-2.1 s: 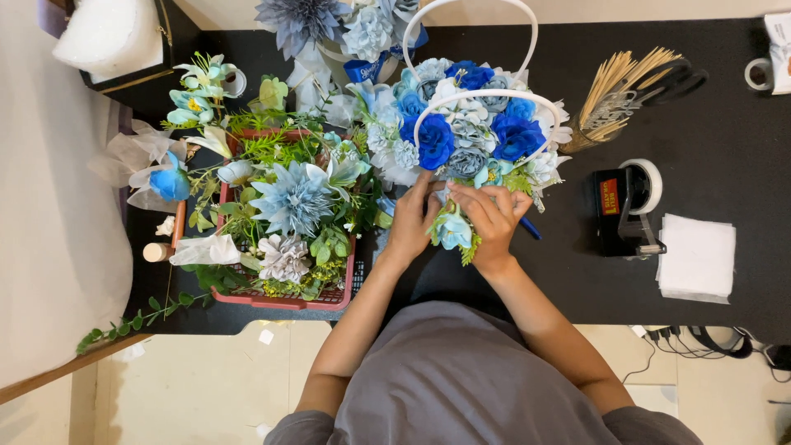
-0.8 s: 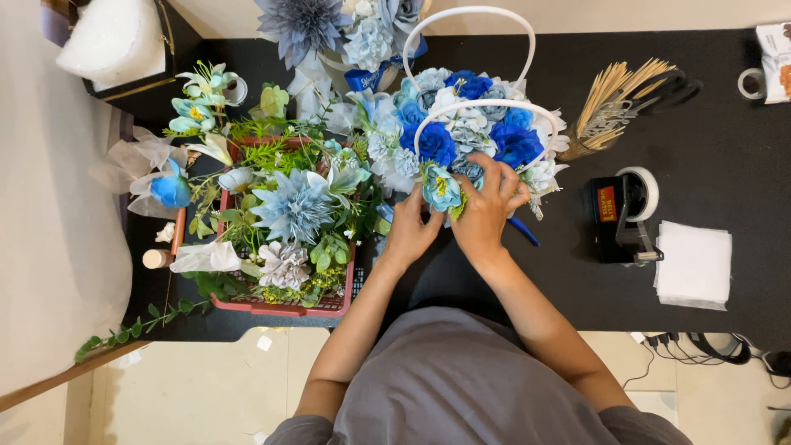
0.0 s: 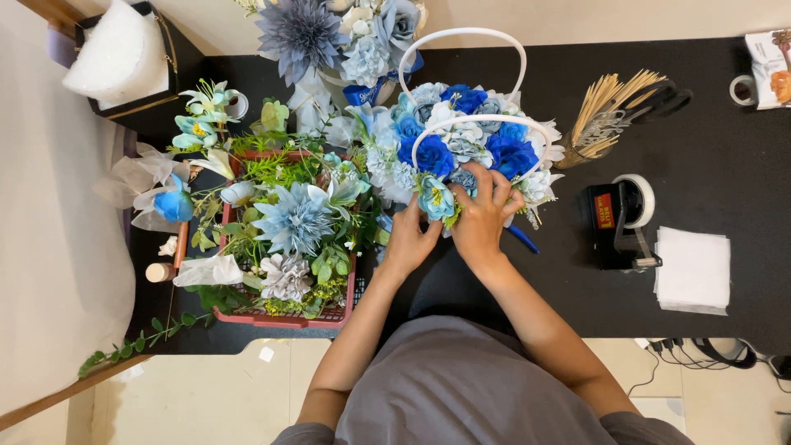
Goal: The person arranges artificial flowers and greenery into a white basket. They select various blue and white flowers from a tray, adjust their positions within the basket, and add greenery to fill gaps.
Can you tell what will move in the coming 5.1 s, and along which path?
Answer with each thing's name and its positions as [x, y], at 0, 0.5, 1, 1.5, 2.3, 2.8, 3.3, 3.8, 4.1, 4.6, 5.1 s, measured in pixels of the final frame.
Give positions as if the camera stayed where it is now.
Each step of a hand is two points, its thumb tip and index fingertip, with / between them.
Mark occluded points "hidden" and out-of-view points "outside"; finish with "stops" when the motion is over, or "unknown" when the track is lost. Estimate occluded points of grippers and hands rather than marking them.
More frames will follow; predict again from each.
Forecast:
left hand: [437, 216]/[435, 190] [436, 214]/[435, 186] [436, 209]/[438, 186] [435, 211]/[439, 188] [436, 209]/[438, 181] [439, 205]/[440, 198] [436, 211]/[436, 195] [441, 208]/[438, 183] [437, 203]/[427, 179] [421, 193]/[420, 198] [438, 191]/[425, 188]
right hand: [461, 192]/[454, 191] [476, 205]/[452, 183] [455, 196]/[449, 183] [453, 200]/[446, 185] [462, 198]/[456, 188] [463, 198]/[452, 193] [464, 194]/[452, 192] [462, 198]/[452, 188] [471, 200]/[486, 180] [481, 196]/[475, 183] [456, 195]/[458, 193]

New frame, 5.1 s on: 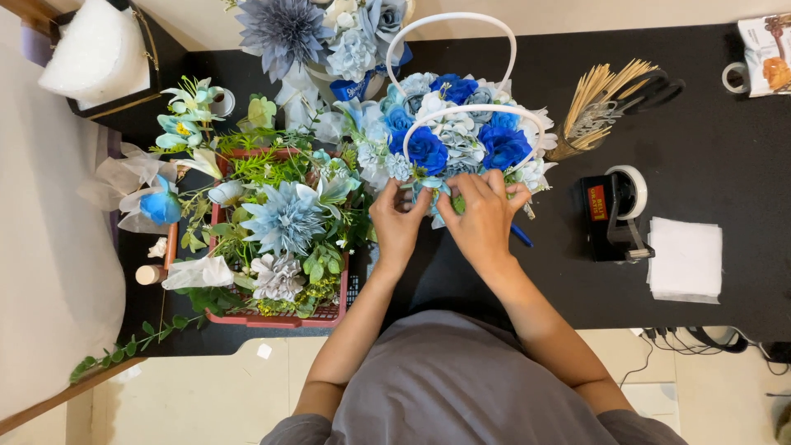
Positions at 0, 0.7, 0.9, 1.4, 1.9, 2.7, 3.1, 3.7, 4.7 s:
left hand: [430, 189]/[416, 186] [396, 185]/[410, 184] [416, 193]/[410, 195] [426, 197]/[416, 205] [435, 196]/[422, 195] [429, 196]/[417, 197] [428, 195]/[416, 199] [426, 196]/[415, 200] [428, 193]/[420, 190]
right hand: [447, 193]/[450, 191] [446, 172]/[447, 174] [476, 175]/[473, 175] [532, 167]/[531, 155] [530, 159]/[522, 158] stops

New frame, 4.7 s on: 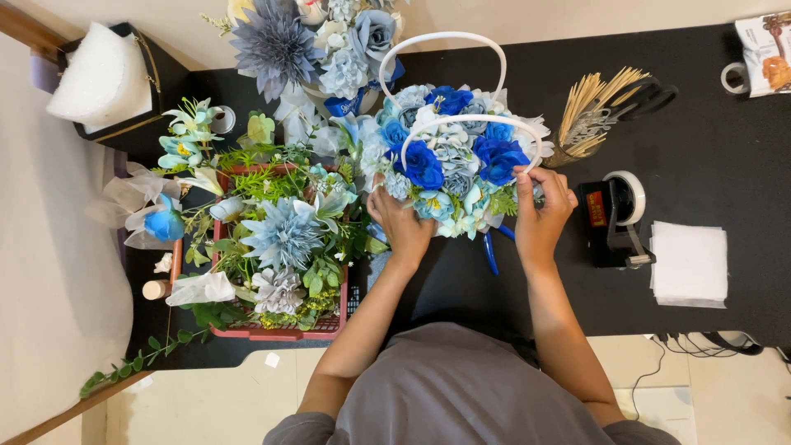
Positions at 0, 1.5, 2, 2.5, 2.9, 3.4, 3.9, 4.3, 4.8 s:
left hand: [423, 205]/[416, 202] [389, 196]/[405, 194] [399, 189]/[402, 185] [399, 192]/[403, 176] [396, 191]/[402, 172] [397, 190]/[403, 173] [394, 189]/[404, 176] [375, 175]/[386, 151] [412, 181]/[374, 142]
right hand: [519, 171]/[515, 174] [501, 174]/[502, 171] [524, 169]/[524, 151] [521, 191]/[487, 197] [524, 160]/[513, 161] [496, 155]/[506, 153] [523, 144]/[523, 136] [558, 155]/[543, 129] [459, 194]/[455, 188]

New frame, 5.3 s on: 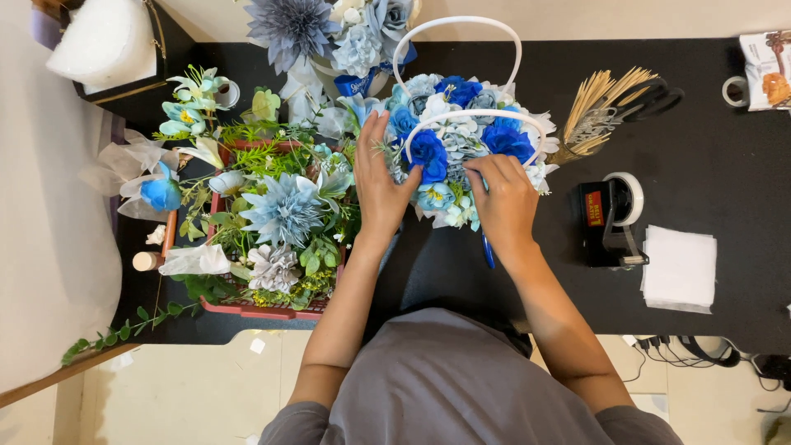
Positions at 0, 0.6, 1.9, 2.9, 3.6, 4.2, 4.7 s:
small pale blue blossom: hidden hidden [462, 117] [459, 107] [472, 105] [567, 111] [517, 240]
left hand: [420, 163]/[385, 113] [414, 162]/[375, 110] [425, 129]/[442, 109] [422, 127]/[434, 109] [427, 130]/[438, 113] [412, 117]/[417, 97] [358, 119]/[360, 94]
right hand: [471, 171]/[467, 167] [489, 168]/[479, 165] [476, 139]/[478, 121] [470, 110]/[467, 106] [467, 115]/[478, 117] [567, 110]/[571, 119] [533, 245]/[529, 239]

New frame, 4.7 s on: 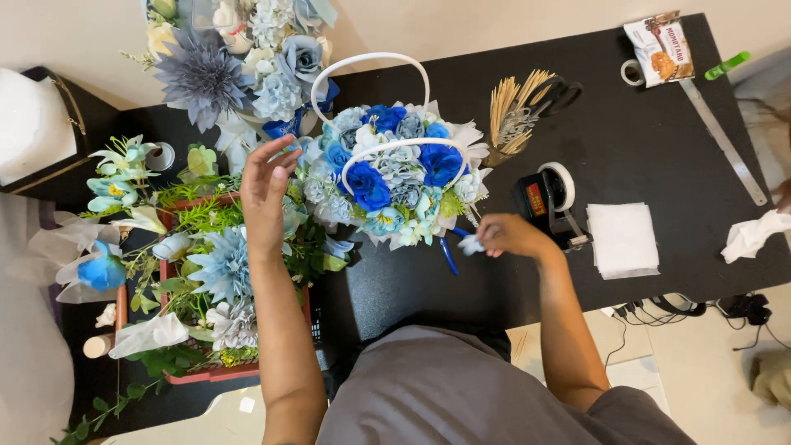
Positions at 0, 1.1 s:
small pale blue blossom: [470, 245] [441, 265]
left hand: [280, 166]/[280, 141] [291, 215]/[295, 198]
right hand: [484, 247]/[480, 242] [465, 194]/[467, 173]

